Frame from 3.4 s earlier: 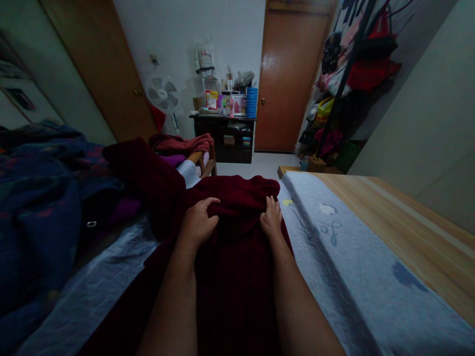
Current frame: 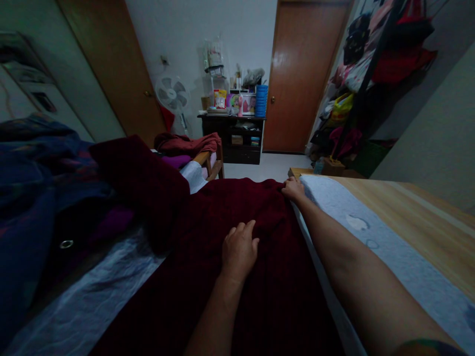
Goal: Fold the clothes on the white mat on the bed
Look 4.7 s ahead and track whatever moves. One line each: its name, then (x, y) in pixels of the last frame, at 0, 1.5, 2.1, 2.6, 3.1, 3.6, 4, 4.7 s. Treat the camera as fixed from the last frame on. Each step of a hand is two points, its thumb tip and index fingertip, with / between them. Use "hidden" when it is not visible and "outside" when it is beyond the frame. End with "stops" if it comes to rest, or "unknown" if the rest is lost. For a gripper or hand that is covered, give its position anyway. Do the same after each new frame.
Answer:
large maroon fleece garment: (241, 269) (240, 278) (238, 278) (236, 284) stops
left hand: (256, 239)/(254, 222) (259, 254)/(255, 222) (256, 254)/(254, 221) (220, 254)/(228, 245) (229, 230)/(232, 231) (264, 273)/(262, 267) (238, 270)/(233, 256) (216, 223)/(219, 220)
right hand: (282, 190)/(282, 186) (265, 203)/(270, 196) (266, 215)/(268, 210) (268, 213)/(268, 211) (271, 210)/(268, 210) (272, 209)/(270, 209) (271, 212)/(268, 210) (275, 208)/(270, 210)

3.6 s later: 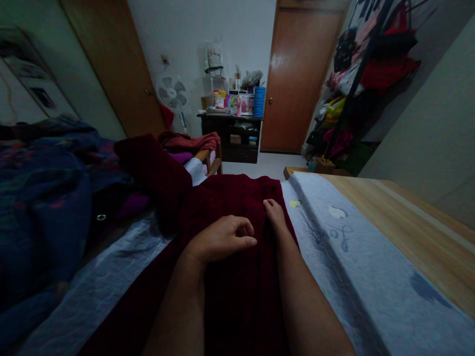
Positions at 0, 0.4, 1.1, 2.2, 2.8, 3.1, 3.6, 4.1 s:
left hand: (254, 242)/(253, 239) (234, 247)/(230, 237) (216, 209)/(218, 207) (216, 209)/(220, 204) (216, 223)/(219, 219) (213, 214)/(216, 211) (207, 218)/(210, 214) (243, 252)/(241, 235)
right hand: (265, 200)/(263, 201) (264, 203)/(262, 202) (268, 199)/(263, 201) (256, 216)/(257, 217) (258, 228)/(254, 223) (265, 224)/(259, 218) (265, 228)/(259, 223) (257, 229)/(250, 229)

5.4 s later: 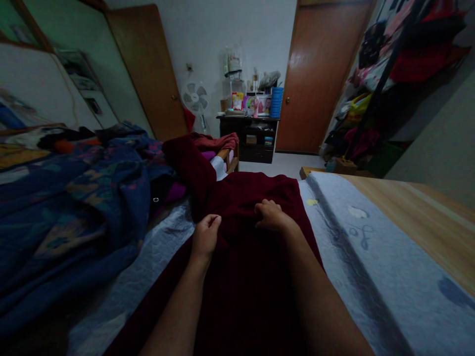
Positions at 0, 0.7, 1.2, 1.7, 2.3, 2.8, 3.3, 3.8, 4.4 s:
large maroon fleece garment: (246, 259) (245, 260) (245, 263) (245, 265) (241, 262) (238, 261) (239, 266) (245, 262) (247, 259)
left hand: (220, 216)/(222, 219) (226, 228)/(221, 224) (216, 235)/(215, 237) (204, 223)/(207, 209) (192, 217)/(197, 206) (190, 214)/(194, 209) (175, 220)/(186, 214) (242, 253)/(243, 254) (244, 247)/(245, 247)
right hand: (258, 227)/(256, 217) (255, 232)/(254, 237) (247, 221)/(244, 211) (243, 220)/(245, 210) (238, 209)/(244, 209) (244, 214)/(230, 199) (231, 254)/(225, 260) (250, 207)/(244, 205) (250, 213)/(256, 205)

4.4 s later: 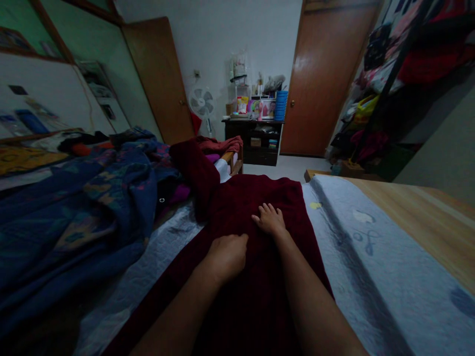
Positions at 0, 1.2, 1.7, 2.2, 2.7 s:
large maroon fleece garment: (248, 261) (248, 250) (249, 249) stops
right hand: (252, 215)/(258, 207) (273, 195)/(280, 188) (273, 192)/(279, 187) (277, 191)/(280, 187) (280, 193)/(279, 187)

